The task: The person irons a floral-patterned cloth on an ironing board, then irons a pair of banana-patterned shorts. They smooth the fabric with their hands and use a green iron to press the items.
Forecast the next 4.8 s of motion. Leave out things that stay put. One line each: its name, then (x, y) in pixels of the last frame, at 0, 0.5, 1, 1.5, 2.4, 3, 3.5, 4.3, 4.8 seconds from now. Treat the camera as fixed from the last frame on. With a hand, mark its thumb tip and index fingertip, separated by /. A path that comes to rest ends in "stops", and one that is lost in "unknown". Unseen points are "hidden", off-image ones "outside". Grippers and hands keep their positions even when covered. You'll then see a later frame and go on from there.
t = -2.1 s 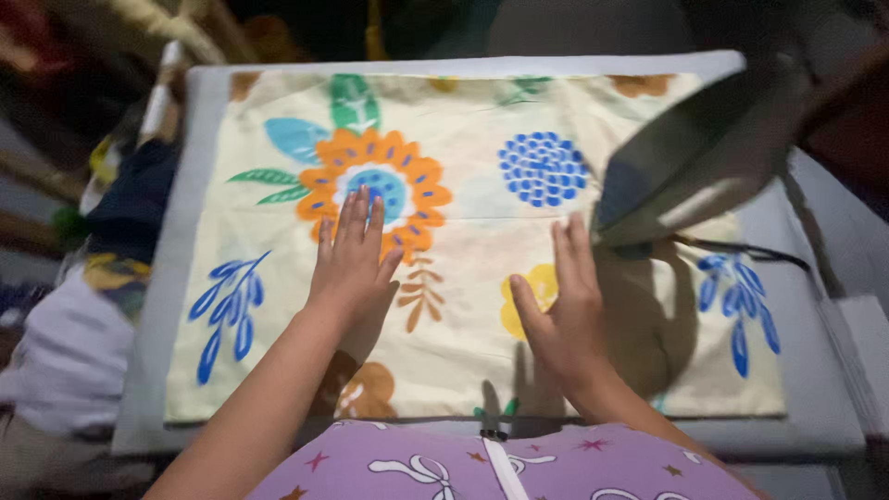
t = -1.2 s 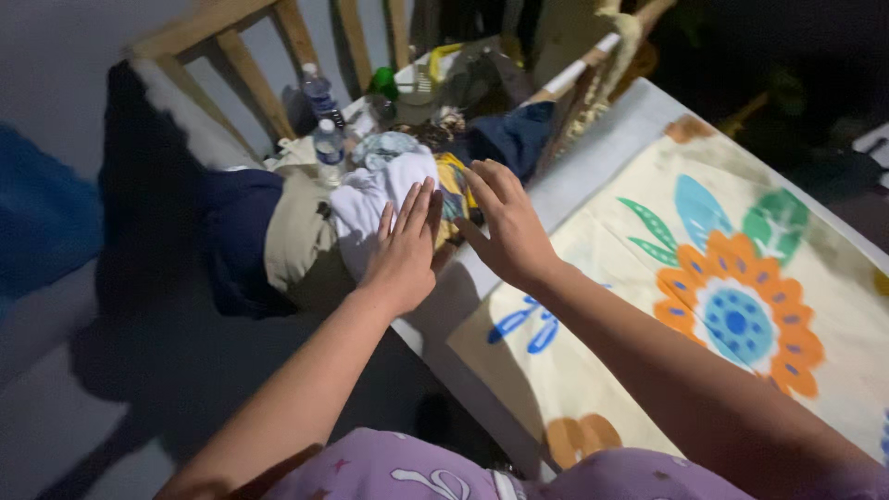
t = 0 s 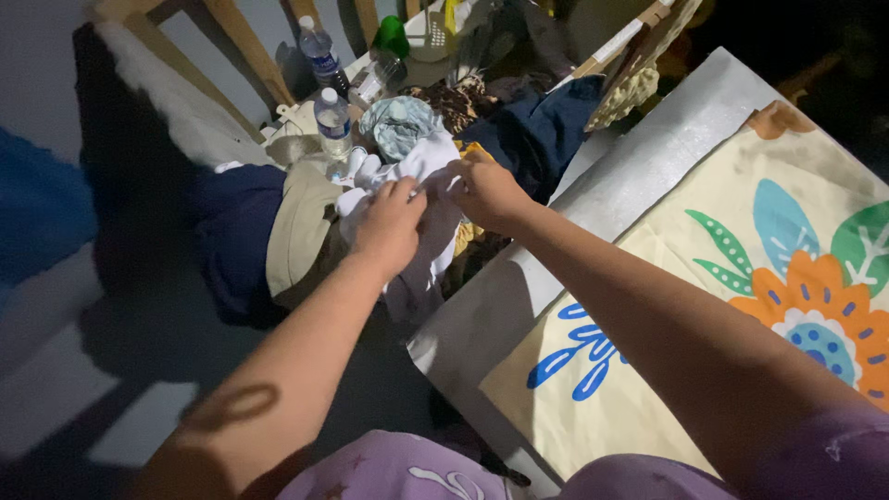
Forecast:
banana-patterned shorts: (469, 233) (460, 210) (475, 246) (610, 298) (825, 412) (796, 386) (757, 347) (738, 348) (794, 387)
white garment: (414, 229) (401, 229) (424, 268) (460, 307) (443, 308) stops
left hand: (410, 224)/(424, 198) (402, 237)/(391, 216) (423, 241)/(407, 227) (442, 257)/(455, 232) (870, 389)/(875, 341) outside outside (596, 302)/(564, 275) (745, 341)/(766, 300)
right hand: (451, 194)/(448, 170) (467, 203)/(486, 156) (474, 229)/(467, 228) (674, 260)/(651, 242) outside outside (849, 495)/(863, 488) outside outside

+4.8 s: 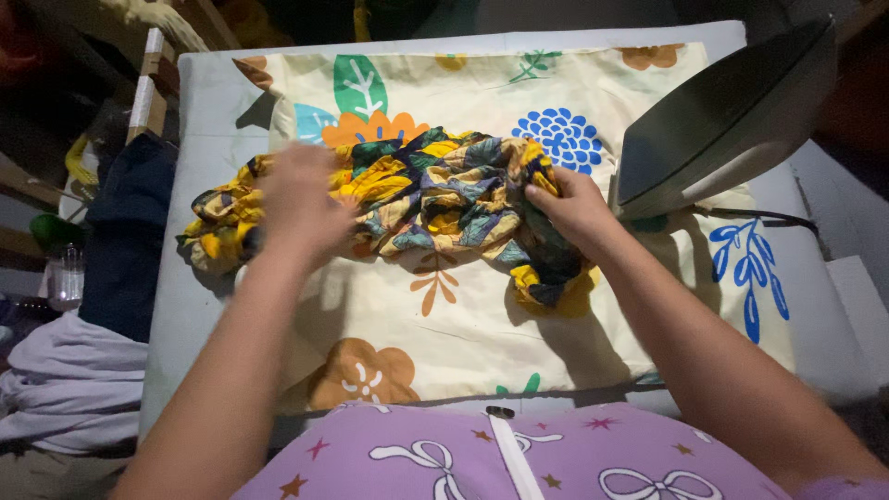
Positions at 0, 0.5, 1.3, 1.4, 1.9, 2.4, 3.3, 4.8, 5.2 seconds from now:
banana-patterned shorts: (417, 197) (432, 183) (394, 159) (422, 173) (419, 192) (483, 264) (511, 282) (483, 276) (478, 238)
left hand: (341, 202)/(328, 165) (371, 157)/(363, 134) (482, 203)/(492, 166) (448, 226)/(459, 169) (360, 197)/(368, 169) (428, 222)/(442, 222) (437, 262)/(429, 235) (378, 195)/(362, 187) (352, 140)/(342, 138)
right hand: (528, 191)/(526, 186) (558, 142)/(562, 127) (480, 197)/(471, 145) (486, 204)/(478, 200) (498, 208)/(482, 158) (566, 218)/(530, 212) (641, 273)/(629, 244) (590, 159)/(600, 150) (600, 143)/(597, 122)

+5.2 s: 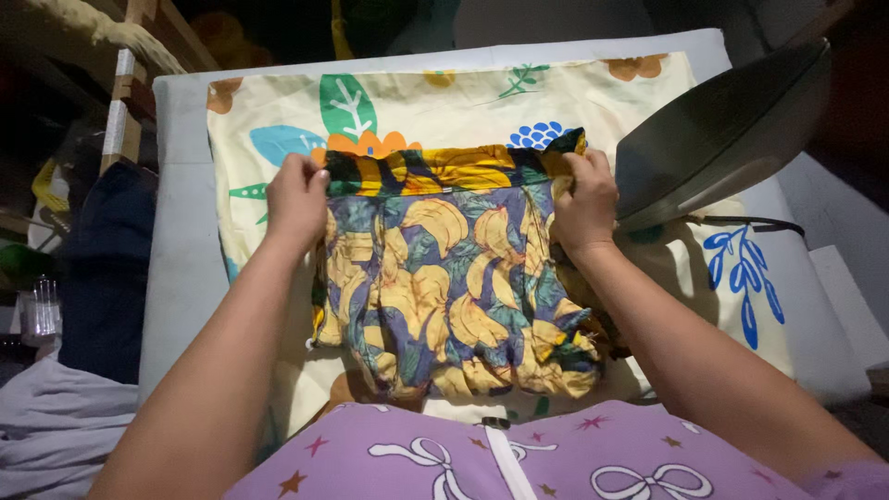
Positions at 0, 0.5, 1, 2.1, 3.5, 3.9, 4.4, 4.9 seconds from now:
banana-patterned shorts: (451, 271) (445, 281) (437, 280) (436, 289) stops
green and white iron: (720, 143) (720, 143) (720, 143) (720, 143) (526, 141) (534, 145) (530, 153) (507, 159)
left hand: (324, 175)/(314, 173) (329, 186)/(332, 180) (325, 188)/(328, 179) (469, 223)/(470, 189) (431, 227)/(417, 186) (428, 220)/(418, 181) (422, 212)/(400, 164) (318, 184)/(293, 155)
right hand: (568, 175)/(564, 155) (549, 209)/(544, 164) (536, 207)/(552, 160) (739, 219)/(772, 192) (536, 130)/(548, 99) (541, 129)/(543, 102) (535, 144)/(532, 106) (502, 159)/(510, 117)

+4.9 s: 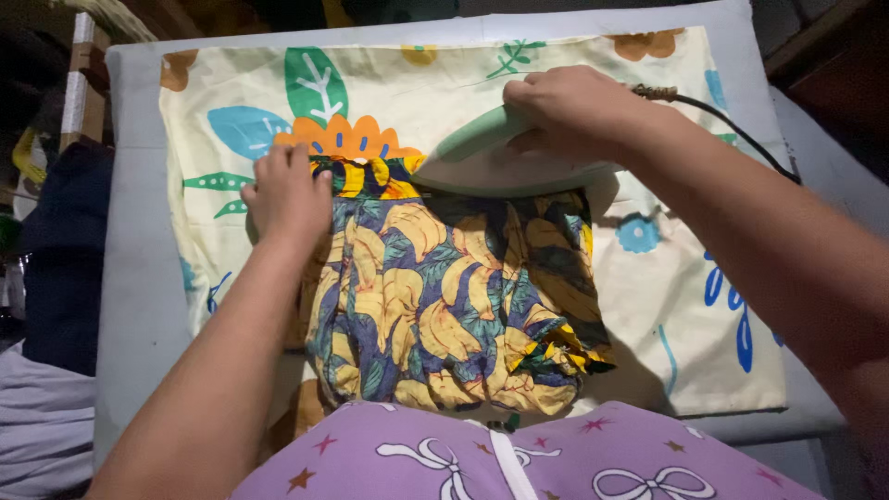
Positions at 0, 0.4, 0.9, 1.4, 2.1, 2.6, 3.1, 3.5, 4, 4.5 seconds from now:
green and white iron: (521, 153) (478, 161) (459, 168) (442, 169) (491, 159) (528, 154) (456, 169) (441, 172) (416, 170) (404, 162)
left hand: (329, 177)/(305, 147) (321, 171)/(305, 169) (320, 174)/(305, 171) (303, 173)/(302, 162) (302, 173)/(304, 160) (304, 176)/(303, 160) (314, 187)/(310, 154) (318, 190)/(313, 157) (320, 192)/(312, 157) (315, 199)/(303, 178)
right hand: (516, 153)/(525, 110) (472, 162)/(484, 121) (450, 170)/(462, 126) (424, 173)/(444, 126) (493, 144)/(490, 119) (532, 148)/(537, 115) (440, 168)/(456, 123) (426, 171)/(445, 125) (403, 168)/(418, 126) (401, 162)/(401, 122)

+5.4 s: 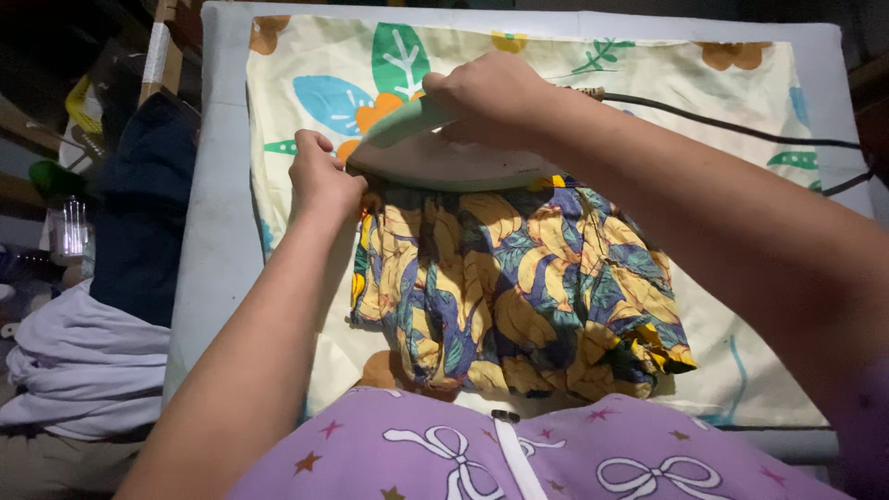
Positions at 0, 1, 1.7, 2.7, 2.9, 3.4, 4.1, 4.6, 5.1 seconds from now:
banana-patterned shorts: (511, 274) (500, 285) (509, 285) (509, 285) (510, 285) (510, 286) stops
green and white iron: (451, 146) (588, 153) (537, 164) (499, 160) (495, 159) (489, 161) (485, 171) (476, 169) (505, 175)
left hand: (361, 181)/(325, 150) (362, 179)/(347, 171) (380, 170)/(360, 158) (368, 168)/(351, 158) (368, 166)/(358, 161) (380, 187)/(366, 169) (326, 262)/(307, 242) (262, 251)/(237, 239) (385, 192)/(364, 183)
right hand: (446, 140)/(438, 101) (589, 147)/(595, 114) (530, 163)/(533, 127) (496, 154)/(492, 121) (489, 149)/(496, 115) (481, 154)/(485, 119) (479, 164)/(475, 125) (468, 161)/(462, 129) (503, 166)/(500, 135)

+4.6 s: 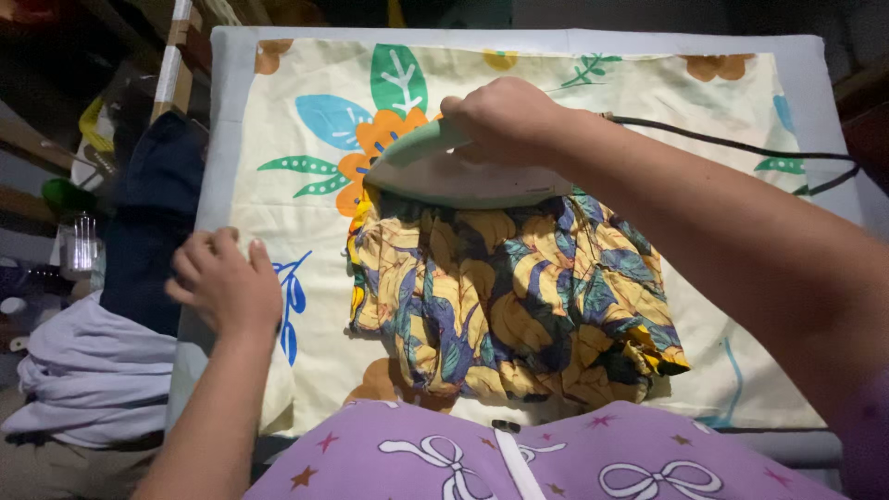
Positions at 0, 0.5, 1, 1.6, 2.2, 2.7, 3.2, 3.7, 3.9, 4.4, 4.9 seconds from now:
banana-patterned shorts: (507, 285) (506, 284) (504, 285) (486, 276) (494, 281) (502, 284) (504, 288) (504, 281) (501, 277) (486, 281) (484, 281)
green and white iron: (469, 164) (497, 169) (569, 170) (614, 168) (541, 168) (496, 168) (464, 170) (480, 163) (517, 162) (605, 172) (641, 176)
left hand: (261, 246)/(237, 234) (381, 188)/(361, 180) (397, 174)/(373, 188) (358, 159)/(345, 174) (364, 165)/(355, 166) (364, 167)/(356, 174) (354, 169)/(354, 169) (351, 175)/(343, 158) (342, 173)/(338, 157) (360, 166)/(340, 158) (371, 177)/(344, 147)
right hand: (461, 157)/(455, 126) (495, 161)/(492, 131) (570, 164)/(575, 133) (618, 159)/(629, 126) (538, 166)/(547, 130) (493, 164)/(497, 125) (454, 162)/(457, 125) (475, 156)/(477, 123) (515, 155)/(520, 120) (605, 163)/(624, 131) (650, 170)/(667, 139)

